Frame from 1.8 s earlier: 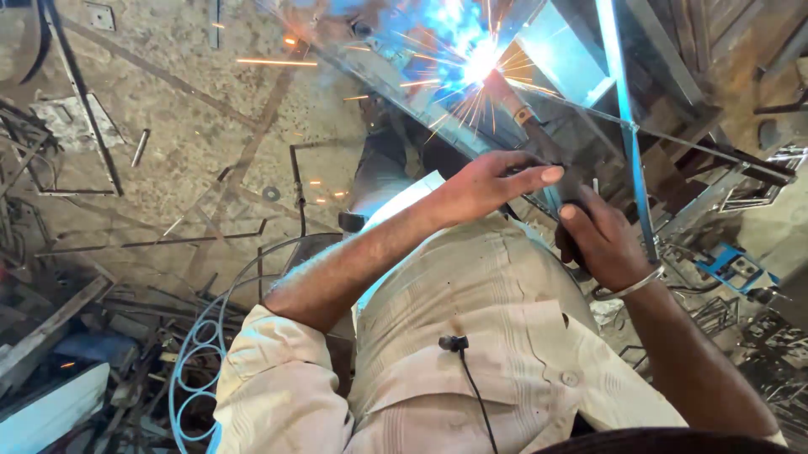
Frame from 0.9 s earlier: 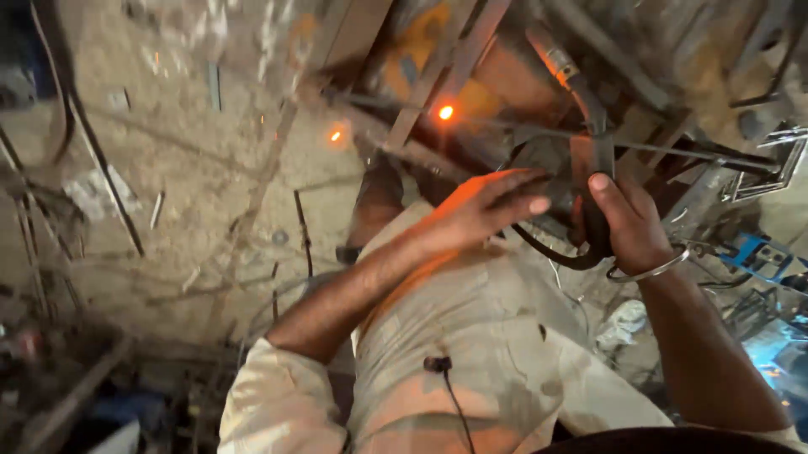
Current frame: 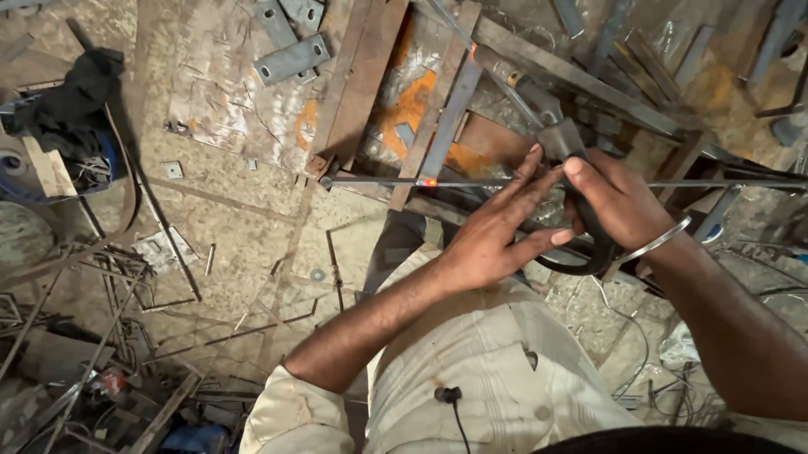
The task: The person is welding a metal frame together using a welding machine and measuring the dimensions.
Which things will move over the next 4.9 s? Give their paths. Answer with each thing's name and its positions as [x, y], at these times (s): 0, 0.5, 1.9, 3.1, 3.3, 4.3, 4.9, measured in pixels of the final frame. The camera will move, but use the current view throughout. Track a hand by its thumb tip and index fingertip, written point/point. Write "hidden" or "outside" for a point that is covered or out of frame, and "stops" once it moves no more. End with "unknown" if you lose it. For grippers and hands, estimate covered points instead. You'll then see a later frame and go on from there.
right hand: [573, 163]/[562, 182] [576, 166]/[565, 182] [578, 169]/[561, 169] [584, 173]/[570, 180] [586, 174]/[572, 181] [573, 166]/[559, 172] [574, 155]/[557, 157]

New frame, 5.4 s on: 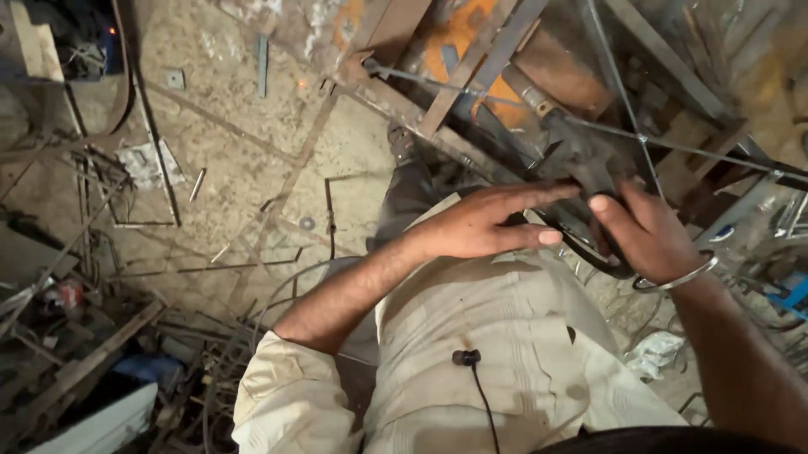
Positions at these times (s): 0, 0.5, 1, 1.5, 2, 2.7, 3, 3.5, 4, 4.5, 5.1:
black welding torch: [581, 154] [544, 162] [480, 150] [463, 137] [460, 146] [459, 145] [453, 148] [449, 148] [456, 142] [469, 140] [533, 80]
left hand: [552, 244]/[575, 188] [528, 242]/[530, 190] [476, 240]/[464, 177] [440, 241]/[427, 160] [429, 249]/[425, 167] [425, 248]/[422, 166] [429, 245]/[426, 164] [425, 245]/[422, 166] [427, 245]/[427, 164] [438, 243]/[439, 162] [494, 208]/[496, 95]
right hand: [599, 201]/[592, 200] [557, 199]/[542, 192] [493, 177]/[487, 179] [475, 164]/[476, 171] [470, 174]/[468, 165] [465, 174]/[460, 170] [458, 174]/[451, 173] [455, 175]/[448, 158] [460, 175]/[450, 165] [472, 175]/[463, 165] [533, 119]/[518, 129]

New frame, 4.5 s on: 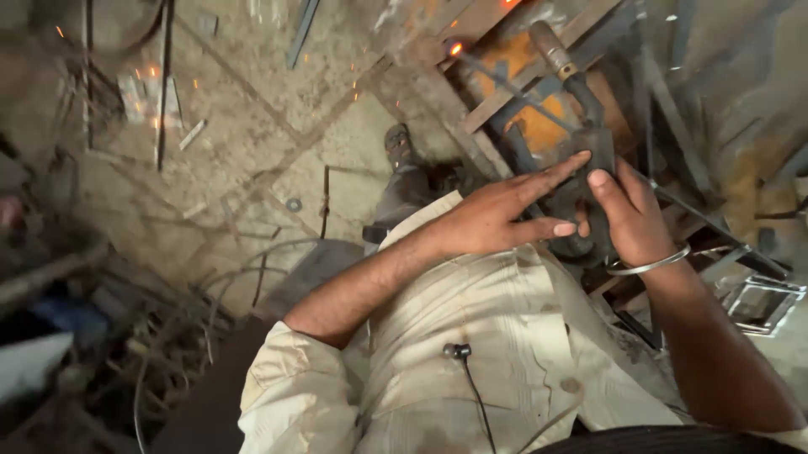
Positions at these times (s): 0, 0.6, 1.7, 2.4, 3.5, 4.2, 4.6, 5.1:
black welding torch: [596, 141] [686, 92] [644, 284] [592, 386] [659, 404] [687, 361] stops
left hand: [566, 236]/[582, 154] [651, 207]/[693, 89] outside outside outside/[697, 412] [742, 426]/[729, 372] [746, 422]/[720, 367] [733, 417]/[737, 370]
right hand: [595, 176]/[575, 167] [683, 129]/[648, 140] [629, 309]/[615, 308] [585, 397]/[564, 386] [654, 420]/[633, 403] [687, 379]/[661, 365] [682, 376]/[657, 360] [691, 375]/[662, 354]

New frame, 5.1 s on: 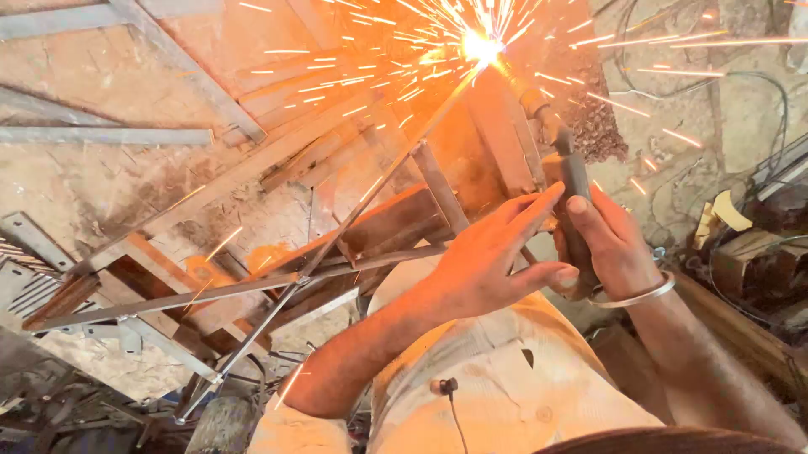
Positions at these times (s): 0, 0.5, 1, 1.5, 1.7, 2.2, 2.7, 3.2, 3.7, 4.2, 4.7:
black welding torch: [566, 169] [564, 166] [560, 168] [561, 167] [559, 167] [564, 160] [750, 94] outside hidden hidden hidden
left hand: [570, 281]/[555, 185] [567, 274]/[549, 178] [560, 272]/[547, 180] [562, 276]/[551, 185] [560, 276]/[552, 184] [559, 270]/[554, 182] [521, 238]/[498, 160] [491, 236]/[450, 192] [484, 226]/[436, 208] [492, 219]/[447, 197] [473, 254]/[425, 225]
right hand: [574, 201]/[554, 192] [573, 198]/[555, 195] [570, 197]/[552, 201] [572, 198]/[550, 199] [568, 199]/[549, 198] [571, 192]/[552, 193] [775, 115]/[720, 121] outside outside outside [589, 90]/[587, 82]

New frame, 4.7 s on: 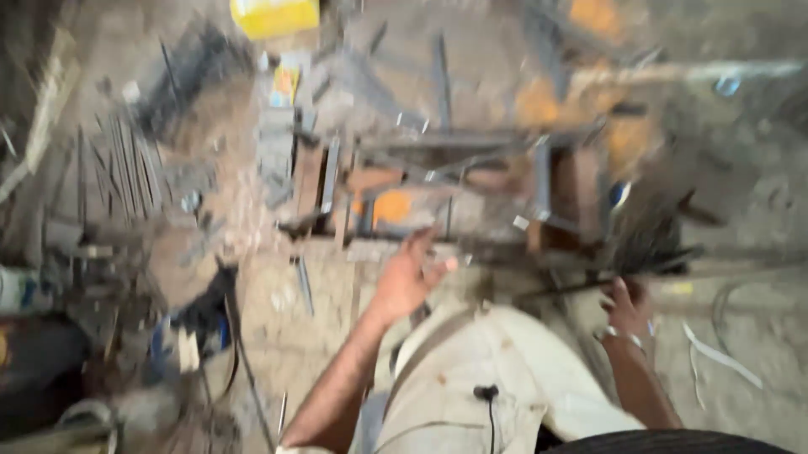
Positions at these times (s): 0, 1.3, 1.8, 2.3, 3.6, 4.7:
X-shaped metal frame: [442, 170] [442, 170] [397, 216] [389, 246] [356, 177] [377, 144]
left hand: [450, 266]/[433, 227] [354, 245]/[368, 246] [355, 246]/[370, 242] [351, 268]/[366, 261] [306, 186]/[335, 163] [348, 191]/[356, 177]
right hand: [619, 281]/[621, 279] [581, 240]/[586, 235] [489, 202]/[490, 182] [507, 237]/[517, 235] [506, 194]/[531, 170] [478, 217]/[489, 209]

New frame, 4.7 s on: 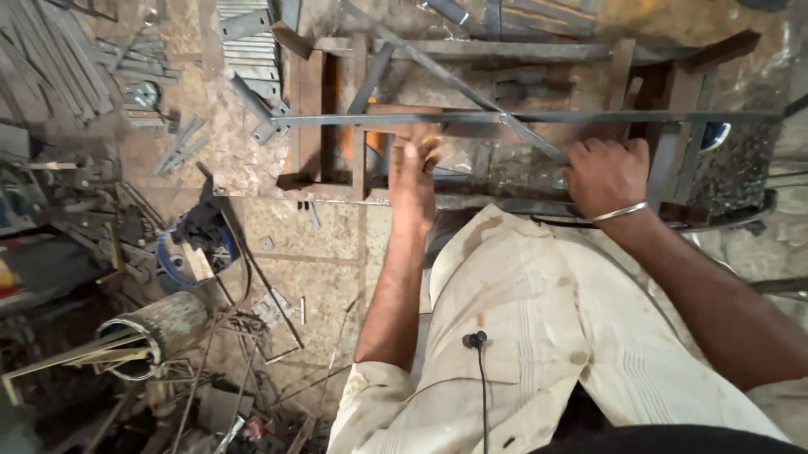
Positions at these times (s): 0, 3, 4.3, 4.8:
X-shaped metal frame: [502, 117] [559, 53] [624, 21] [624, 21]
left hand: [407, 151]/[409, 127] [285, 141]/[293, 144] [440, 194]/[421, 189] [412, 242]/[400, 243]
right hand: [564, 175]/[580, 165] outside unknown

